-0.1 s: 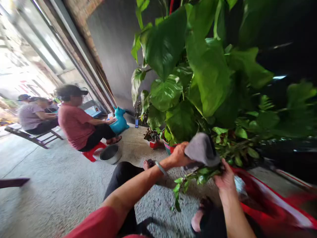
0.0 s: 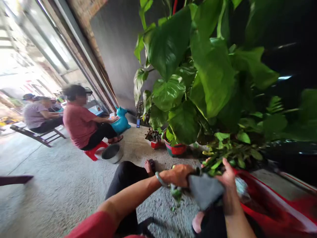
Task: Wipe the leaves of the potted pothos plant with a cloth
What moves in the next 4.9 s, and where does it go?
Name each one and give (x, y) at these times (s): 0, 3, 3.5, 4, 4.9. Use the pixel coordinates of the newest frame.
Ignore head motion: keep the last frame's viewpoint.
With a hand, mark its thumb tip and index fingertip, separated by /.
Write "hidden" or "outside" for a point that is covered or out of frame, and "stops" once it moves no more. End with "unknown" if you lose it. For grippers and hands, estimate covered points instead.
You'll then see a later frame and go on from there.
gray and yellow cloth: (204, 190) (171, 170) (183, 175) (176, 196) (172, 173)
left hand: (187, 184)/(191, 178) (163, 161)/(170, 154) (170, 170)/(176, 165) (165, 189)/(171, 183) (162, 178)/(162, 170)
right hand: (222, 158)/(219, 157) (205, 162)/(205, 160) (205, 163)/(208, 160) (202, 160)/(196, 166) (194, 156)/(189, 154)

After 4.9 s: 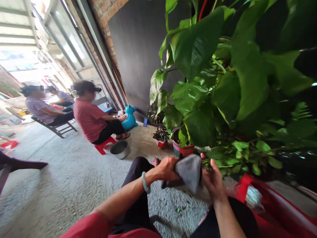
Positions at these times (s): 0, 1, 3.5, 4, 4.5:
gray and yellow cloth: (187, 172) (222, 125) (178, 102) (177, 161) (187, 179)
left hand: (177, 176)/(177, 168) (204, 127)/(214, 118) (171, 110)/(170, 101) (174, 167)/(172, 160) (184, 198)/(190, 181)

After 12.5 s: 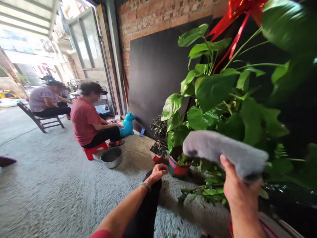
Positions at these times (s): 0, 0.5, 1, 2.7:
gray and yellow cloth: hidden hidden outside (270, 164)
left hand: (166, 173)/(168, 172) (164, 170)/(166, 169) (189, 172)/(193, 165) (198, 168)/(195, 152)

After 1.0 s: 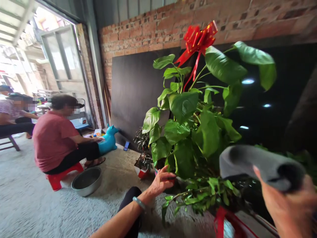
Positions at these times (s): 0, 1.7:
gray and yellow cloth: (260, 167) (229, 167)
left hand: (171, 186)/(175, 177) (177, 181)/(175, 163)
right hand: (254, 165)/(279, 172) (223, 178)/(235, 175)

